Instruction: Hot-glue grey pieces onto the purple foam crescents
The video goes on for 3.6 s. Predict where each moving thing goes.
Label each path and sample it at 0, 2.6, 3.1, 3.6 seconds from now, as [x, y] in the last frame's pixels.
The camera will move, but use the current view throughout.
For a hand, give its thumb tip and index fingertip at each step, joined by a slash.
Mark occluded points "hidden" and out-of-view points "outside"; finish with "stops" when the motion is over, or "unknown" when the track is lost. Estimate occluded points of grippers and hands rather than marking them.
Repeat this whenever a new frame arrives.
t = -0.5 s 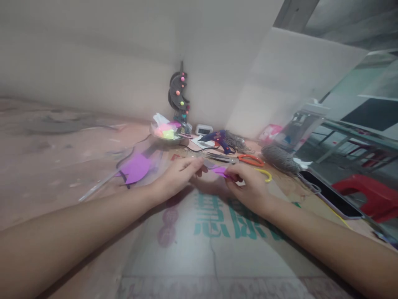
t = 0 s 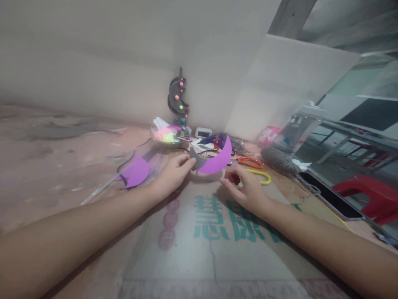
purple foam crescent with grey yarn-wrapped tip: [217, 163] [228, 88] [222, 197] [212, 184]
grey yarn skein: [279, 161] [279, 161] [278, 151] [277, 138]
left hand: [195, 159]/[190, 170] [185, 99]/[183, 112] [204, 171]/[196, 166] [362, 175]/[324, 173]
right hand: [221, 180]/[226, 181] [284, 177]/[271, 172] unknown

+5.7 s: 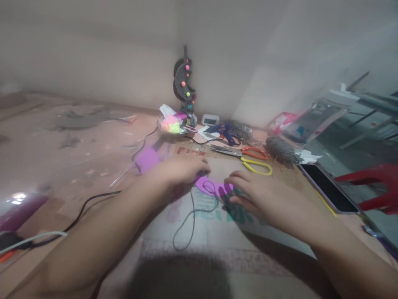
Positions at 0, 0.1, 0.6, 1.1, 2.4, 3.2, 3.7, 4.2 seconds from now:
purple foam crescent with grey yarn-wrapped tip: hidden [208, 186] [198, 164] [202, 147] [228, 160] [187, 104] [205, 128] [221, 150]
right hand: [232, 197]/[226, 187] [224, 210]/[217, 198] [224, 208]/[220, 210] [228, 202]/[228, 204] [223, 167]/[222, 170] [235, 195]/[223, 185] unknown

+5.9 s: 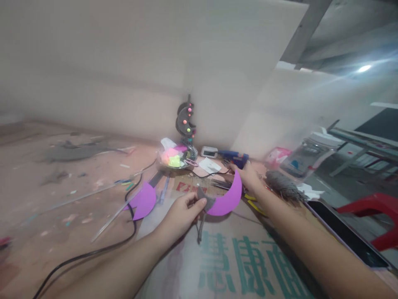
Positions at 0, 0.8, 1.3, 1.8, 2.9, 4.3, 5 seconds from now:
purple foam crescent with grey yarn-wrapped tip: [226, 203] [220, 197] stops
blue hot glue gun: [235, 158] [256, 215] [255, 227] [257, 229] [244, 230] stops
left hand: [207, 200]/[202, 207] [201, 197]/[194, 207] [205, 198]/[199, 206] stops
right hand: [232, 164]/[232, 164] [242, 216]/[236, 214] [242, 226]/[236, 219] [241, 228]/[239, 221] [233, 230]/[234, 225] [233, 227]/[236, 225] [231, 228]/[237, 228]

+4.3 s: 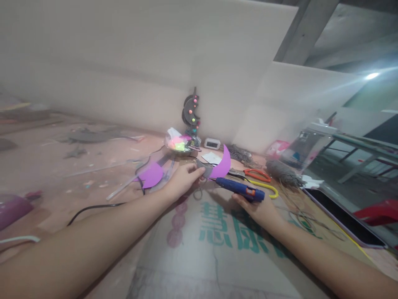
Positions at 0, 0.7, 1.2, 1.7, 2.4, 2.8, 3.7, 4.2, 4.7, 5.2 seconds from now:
blue hot glue gun: [240, 189] [239, 191] [239, 191] [240, 191] [240, 190] [240, 190] [241, 188] [243, 185] [244, 183] [245, 183]

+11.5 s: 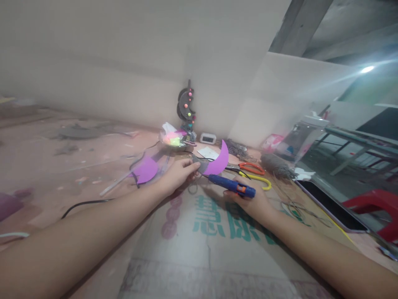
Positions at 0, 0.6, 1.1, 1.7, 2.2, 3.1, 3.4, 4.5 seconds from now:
blue hot glue gun: [232, 185] [232, 185] [236, 180] [239, 173] [264, 140] [223, 146] stops
right hand: [225, 190]/[234, 193] [225, 189]/[234, 192] [228, 185]/[230, 183] [232, 178]/[234, 178] [254, 145]/[250, 151] [227, 152]/[231, 147] [245, 136]/[246, 138] [207, 182]/[207, 192]

